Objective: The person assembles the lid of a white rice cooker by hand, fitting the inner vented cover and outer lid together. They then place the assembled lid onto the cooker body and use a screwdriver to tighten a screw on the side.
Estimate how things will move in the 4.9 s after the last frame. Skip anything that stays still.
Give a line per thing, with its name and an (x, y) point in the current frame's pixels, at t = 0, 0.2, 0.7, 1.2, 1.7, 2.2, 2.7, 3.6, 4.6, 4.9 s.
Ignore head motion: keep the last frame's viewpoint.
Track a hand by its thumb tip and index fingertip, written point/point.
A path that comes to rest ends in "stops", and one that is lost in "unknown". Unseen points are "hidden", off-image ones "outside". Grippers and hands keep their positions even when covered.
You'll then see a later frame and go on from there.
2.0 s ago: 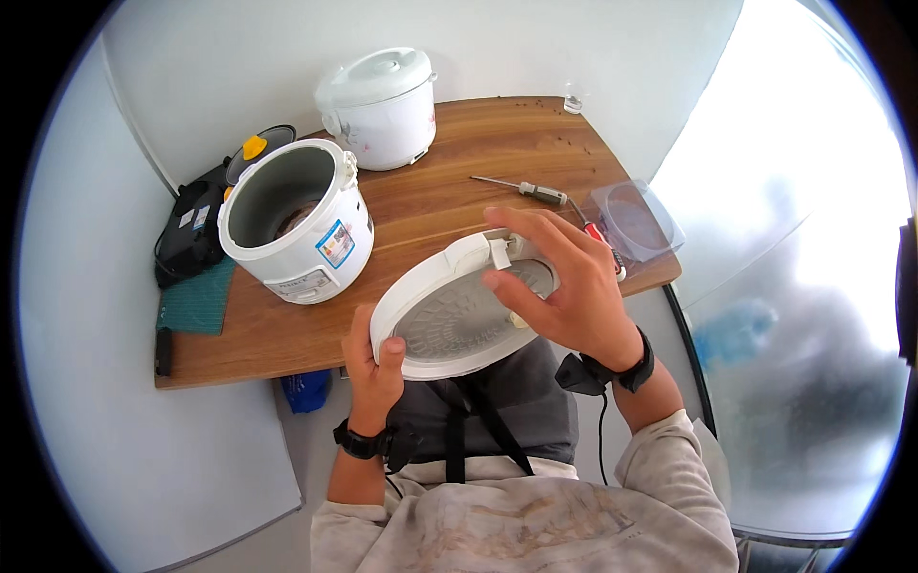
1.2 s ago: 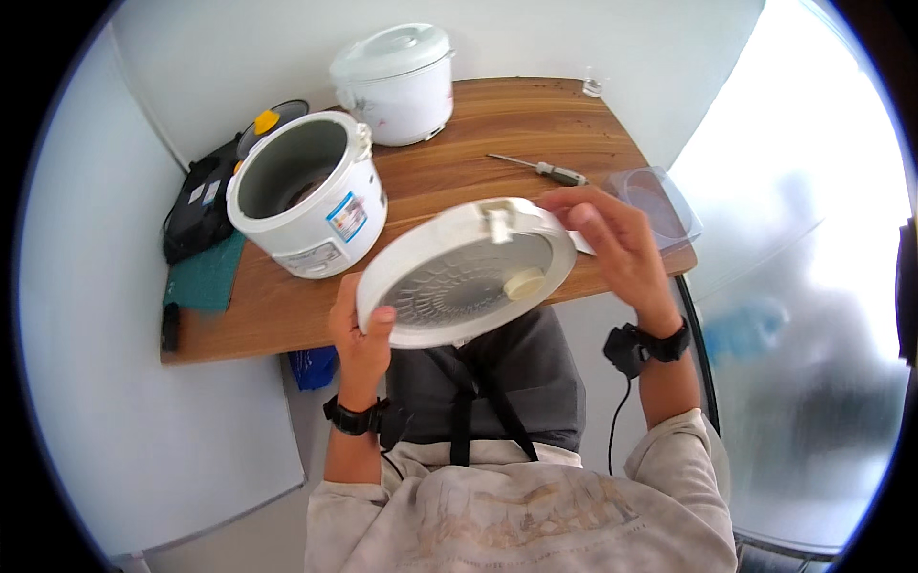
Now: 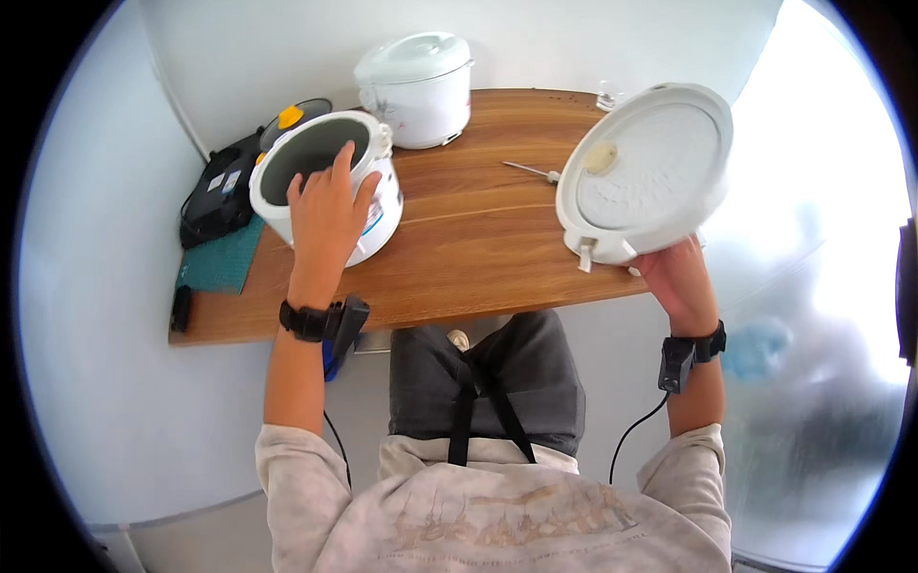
white rice cooker lid: (645, 173) (634, 156) (638, 152) (603, 120) (611, 134) (623, 156) (635, 164) hidden (618, 161) (619, 161)
white rice cooker body with blue sticker: (328, 189) (331, 190) (385, 203) (399, 209) (393, 206) (392, 205) (393, 204) (399, 211) stops
left hand: (371, 178)/(350, 151) (359, 188)/(351, 168) (430, 231)/(420, 206) (458, 238)/(448, 210) (465, 244)/(455, 213) (470, 242)/(459, 209) (474, 244)/(460, 207) (516, 233)/(521, 220) (404, 201)/(403, 200) (434, 227)/(417, 245)
right hand: (656, 202)/(629, 189) (647, 180)/(612, 167) (646, 187)/(619, 163) (568, 170)/(579, 137) (576, 199)/(588, 162) (599, 203)/(599, 172) (615, 202)/(613, 178) unknown

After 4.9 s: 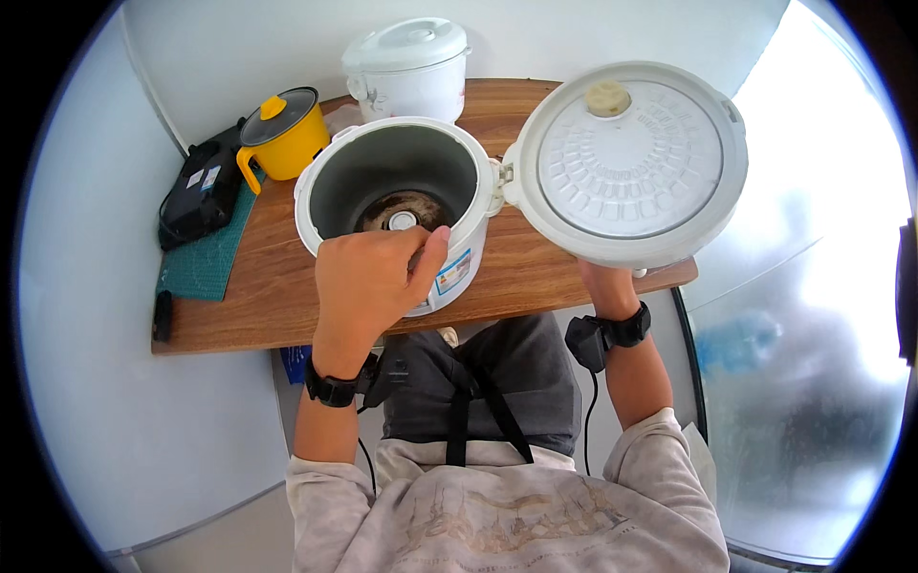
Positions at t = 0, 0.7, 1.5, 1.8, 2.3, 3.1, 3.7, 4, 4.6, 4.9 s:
white rice cooker lid: (630, 163) (624, 140) (382, 135) (382, 178) (386, 175) (391, 170) (389, 157) (351, 148) (362, 163) (370, 158)
white rice cooker body with blue sticker: (396, 215) (395, 213) (401, 257) (403, 270) (408, 266) (411, 257) (403, 250) (391, 238) (395, 247) (397, 246)
small white plastic hinge cover: (588, 247) (588, 247) (588, 247) (588, 247) (588, 247) (588, 247) (588, 247) (588, 247) (581, 234) (585, 224)
left hand: (439, 232)/(419, 250) (440, 234)/(416, 265) (219, 203)/(243, 167) (275, 183)/(271, 165) (297, 179)/(290, 164) (311, 157)/(324, 152) (305, 147)/(310, 137) (284, 141)/(295, 130) (291, 138)/(304, 133) (299, 131)/(313, 128)
right hand: (602, 203)/(603, 177) (563, 219)/(578, 187) (468, 126)/(475, 100) (428, 156)/(443, 131) (420, 154)/(429, 116) (392, 134)/(328, 108) (420, 122)/(404, 72) (604, 175)/(600, 146) (565, 241)/(578, 218) (575, 244)/(569, 214)

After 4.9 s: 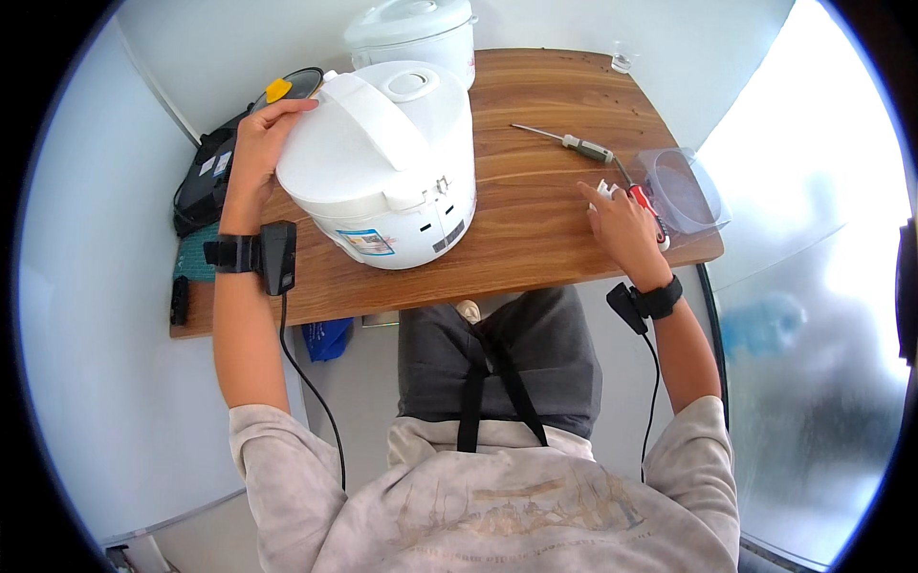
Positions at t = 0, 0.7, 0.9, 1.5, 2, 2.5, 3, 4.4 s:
white rice cooker lid: (373, 132) (379, 127) (373, 129) (378, 127) (381, 128) (378, 123) (352, 104) (342, 100)
white rice cooker body with blue sticker: (403, 219) (416, 214) (414, 204) (418, 210) (426, 201) (431, 180) (407, 172) (393, 171)
small white plastic hinge cover: (602, 193) (506, 246) (458, 237) (441, 213) (436, 207) (425, 203) (392, 158) (392, 158)
screwdriver with American flag handle: (641, 201) (641, 201) (641, 201) (641, 201) (641, 201) (641, 201) (641, 201) (647, 218)
left hand: (298, 111)/(314, 107) (384, 174)/(376, 124) (431, 229)/(405, 152) (428, 214)/(416, 165) (420, 205)/(415, 170) (404, 196)/(407, 168) (380, 159)/(377, 138) (381, 147)/(377, 121)
right hand: (593, 215)/(585, 184) (521, 237)/(523, 208) (473, 231)/(479, 220) (450, 211)/(456, 200) (443, 213)/(459, 204) (440, 215)/(464, 197) (601, 220)/(607, 212) (655, 251)/(666, 237)

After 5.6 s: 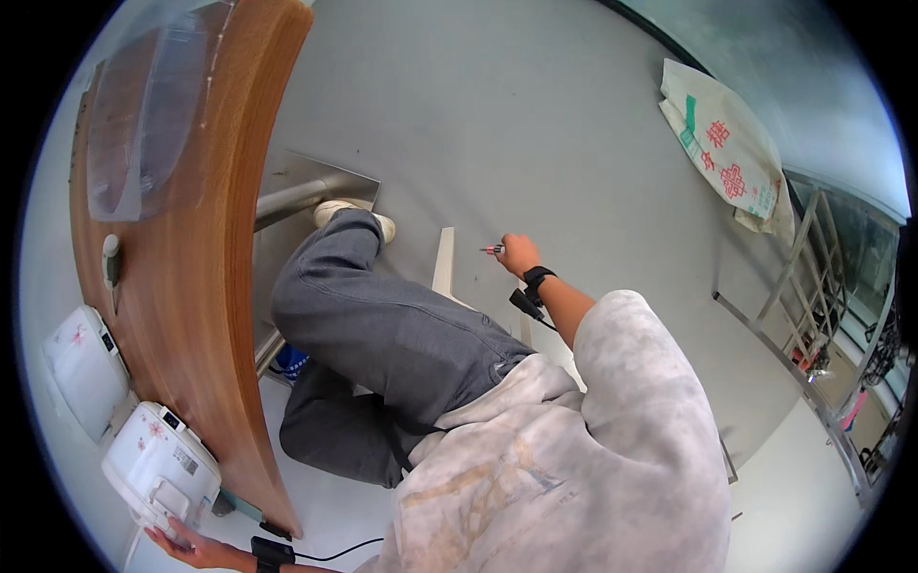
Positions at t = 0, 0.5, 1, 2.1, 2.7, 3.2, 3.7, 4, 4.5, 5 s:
screwdriver with American flag handle: (496, 249) (494, 277) (495, 270) (334, 434) (266, 451) (272, 461) (260, 492) (260, 488) (259, 515) (197, 517)
small metal screw: hidden hidden hidden hidden (234, 483) (245, 497) (249, 502) (230, 508) (201, 516) (174, 521)
left hand: (168, 522)/(151, 529) (172, 533)/(154, 538) (170, 528)/(151, 535) (271, 447)/(276, 411) (235, 480)/(234, 487) (248, 498)/(236, 497) (250, 500)/(244, 502) (252, 497)/(247, 495) (246, 513)/(237, 511) (195, 567)/(183, 557)
right hand: (490, 255)/(504, 249) (499, 281)/(502, 276) (502, 276)/(504, 264) (413, 411)/(366, 369) (307, 457)/(264, 401) (304, 467)/(266, 412) (306, 468)/(266, 414) (286, 459)/(266, 414) (303, 504)/(253, 466) (229, 520)/(190, 490)

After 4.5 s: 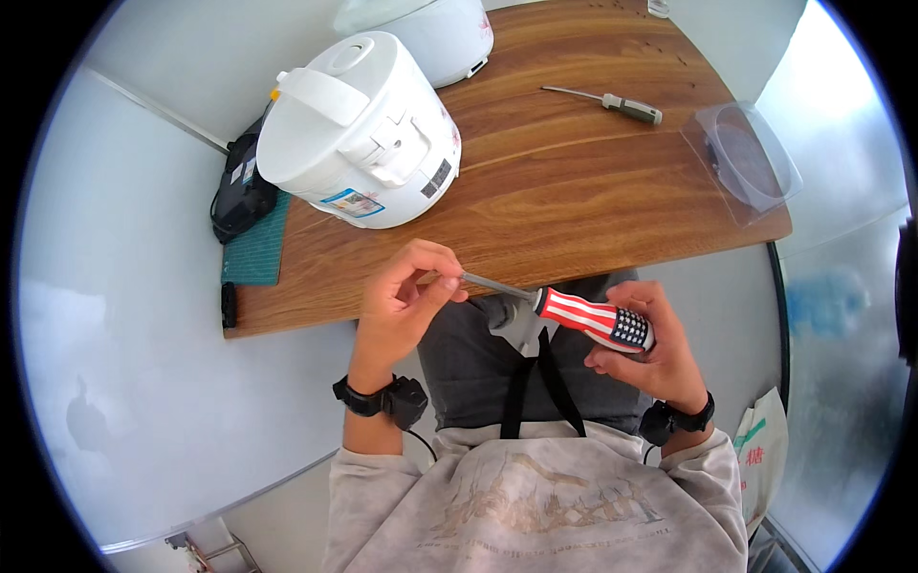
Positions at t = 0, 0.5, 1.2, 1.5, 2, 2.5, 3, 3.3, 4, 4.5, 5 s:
screwdriver with American flag handle: (579, 314) (567, 232) (524, 204) (513, 210) (515, 205) (520, 201) (522, 195) (513, 209) (512, 210) (518, 201) (511, 200)
small metal screw: (448, 216) (422, 163) (397, 145) stops
left hand: (454, 283)/(455, 270) (310, 190)/(310, 165) (347, 76)/(348, 68) (346, 80)/(350, 71) (342, 78)/(351, 73) (341, 79)/(350, 73) (342, 78)/(350, 73) (339, 79)/(350, 74) (347, 79)/(357, 72) (351, 86)/(358, 72) (350, 78)/(359, 71)
right hand: (599, 353)/(608, 294) (585, 281)/(601, 229) (542, 244)/(561, 194) (528, 251)/(548, 199) (527, 238)/(555, 191) (545, 235)/(571, 193) (553, 229)/(571, 187) (534, 247)/(563, 199) (535, 252)/(559, 222) (540, 239)/(557, 195) (538, 227)/(535, 190)

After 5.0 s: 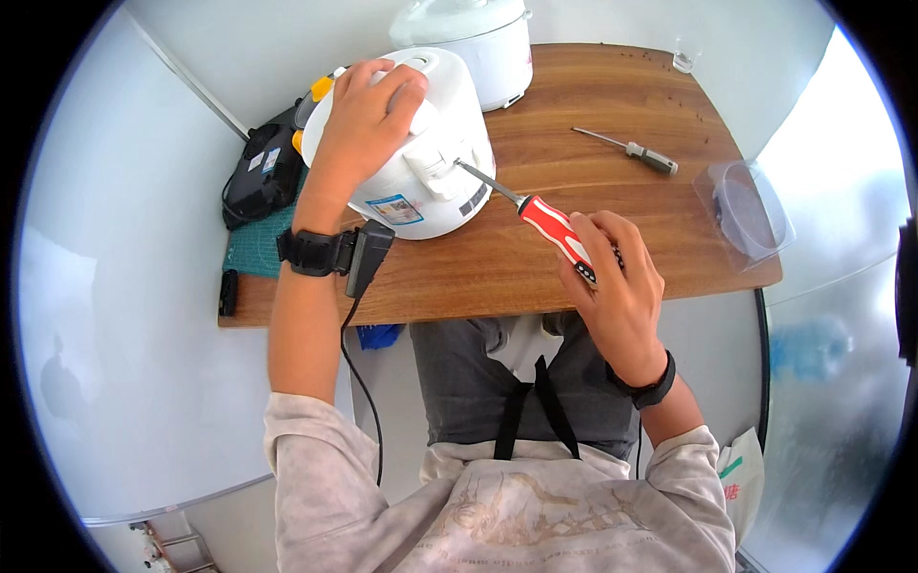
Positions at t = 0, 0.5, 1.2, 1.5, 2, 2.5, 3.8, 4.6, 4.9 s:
white rice cooker lid: (377, 109) (380, 108) (379, 112) (378, 115) (378, 116) (379, 116) (463, 99) (561, 57) (585, 43)
white rice cooker body with blue sticker: (427, 176) (419, 182) (425, 182) (425, 181) (424, 185) (423, 184) (495, 180) (575, 140) (593, 117)
small white plastic hinge cover: (439, 165) (439, 165) (439, 165) (439, 165) (439, 165) (439, 165) (548, 159) (611, 132) (623, 108)
screwdriver with American flag handle: (554, 229) (551, 229) (564, 236) (574, 221) (581, 226) (619, 215) (646, 191) (655, 197) (662, 200)
left hand: (414, 87)/(419, 81) (425, 96)/(425, 87) (431, 96)/(434, 85) (435, 94)/(435, 84) (431, 95)/(428, 84) (424, 92)/(423, 84) (549, 82)/(516, 77) (625, 62)/(604, 56) (637, 46)/(619, 42)
right hand: (572, 257)/(578, 223) (563, 265)/(574, 229) (581, 241)/(565, 232) (577, 249)/(585, 222) (588, 249)/(596, 231) (623, 229)/(632, 210) (655, 204)/(664, 199) (663, 221)/(673, 204) (664, 226)/(676, 209)

